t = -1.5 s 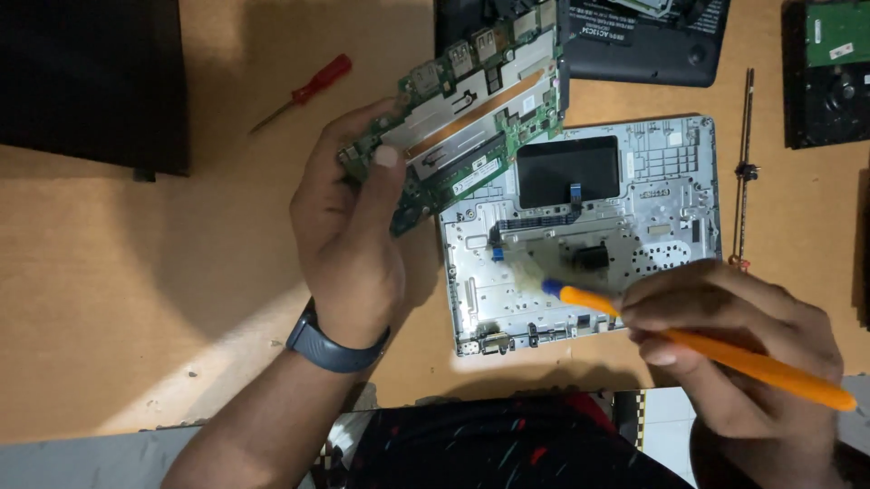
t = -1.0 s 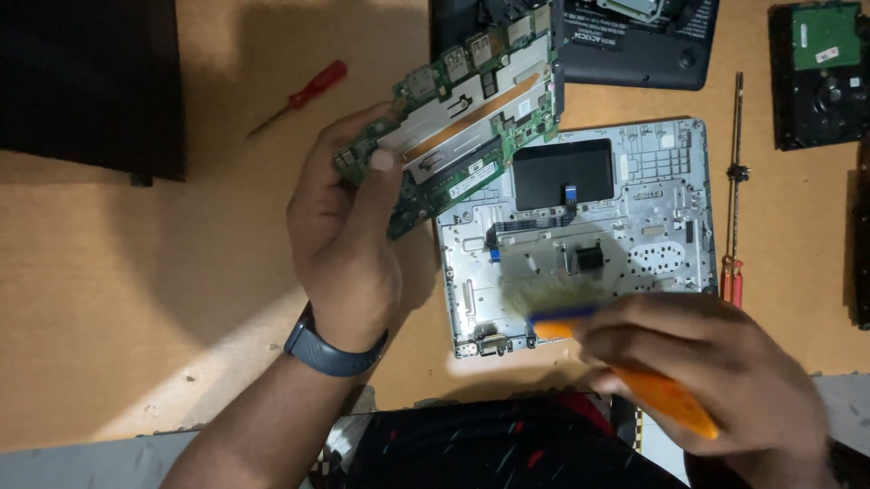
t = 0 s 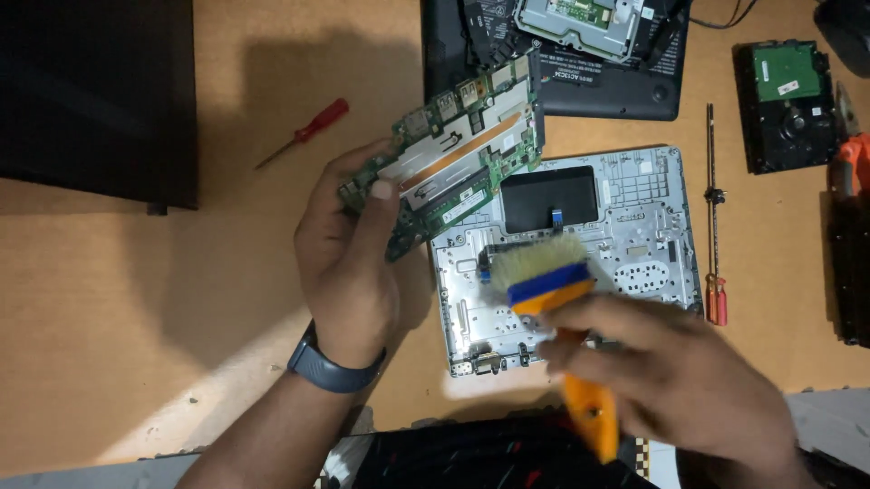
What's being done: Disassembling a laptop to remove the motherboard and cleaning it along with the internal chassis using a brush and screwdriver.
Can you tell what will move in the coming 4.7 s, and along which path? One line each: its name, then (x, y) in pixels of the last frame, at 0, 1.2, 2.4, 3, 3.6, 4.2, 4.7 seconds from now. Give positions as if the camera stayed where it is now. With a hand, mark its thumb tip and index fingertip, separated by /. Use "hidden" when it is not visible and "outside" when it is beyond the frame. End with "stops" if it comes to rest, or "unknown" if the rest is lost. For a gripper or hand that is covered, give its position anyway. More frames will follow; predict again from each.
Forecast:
green laptop motherboard with copper heat pipe: (454, 159) (440, 153) (415, 139) (411, 128) (458, 148) (469, 173) (518, 191)
orange-handled paintbrush with blue band: (567, 326) (625, 292) (590, 170) (748, 188) (829, 293) (809, 285) (801, 284)
left hand: (385, 183)/(385, 150) (374, 184)/(377, 147) (340, 187)/(340, 145) (335, 180)/(336, 140) (383, 191)/(374, 150) (395, 207)/(392, 162) (433, 207)/(432, 162)
right hand: (599, 378)/(556, 359) (639, 313)/(617, 306) (598, 173)/(594, 163) (774, 176)/(774, 171) (828, 329)/(838, 318) (777, 322)/(794, 294) (778, 321)/(791, 290)

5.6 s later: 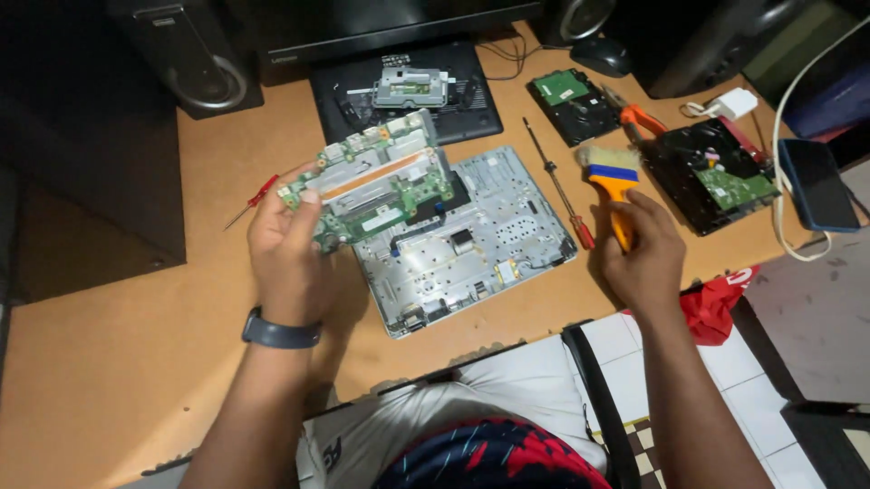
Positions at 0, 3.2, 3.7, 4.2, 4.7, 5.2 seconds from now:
orange-handled paintbrush with blue band: (616, 194) (465, 161) (465, 161) (465, 161) hidden hidden
long red-handled screwdriver with magnet on shaft: (557, 181) hidden hidden (503, 208) (456, 197) (437, 176)
left hand: (312, 191)/(308, 162) (361, 208)/(356, 226) (364, 209)/(360, 226) (359, 207)/(372, 190) (358, 208)/(369, 196) (359, 210)/(366, 204)

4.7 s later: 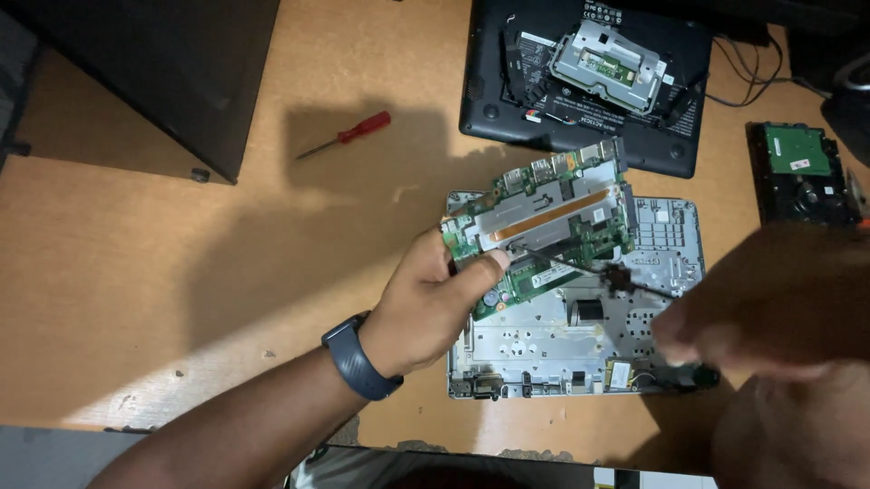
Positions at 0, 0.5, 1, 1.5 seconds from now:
long red-handled screwdriver with magnet on shaft: (646, 288) (642, 249) (649, 229) (656, 222)
left hand: (506, 249)/(526, 234) (501, 244)/(514, 239) (499, 240)/(510, 244) (498, 239)/(507, 245)
right hand: (705, 382)/(697, 338) (778, 272)/(685, 270) (779, 235)/(696, 210) (777, 218)/(738, 191)

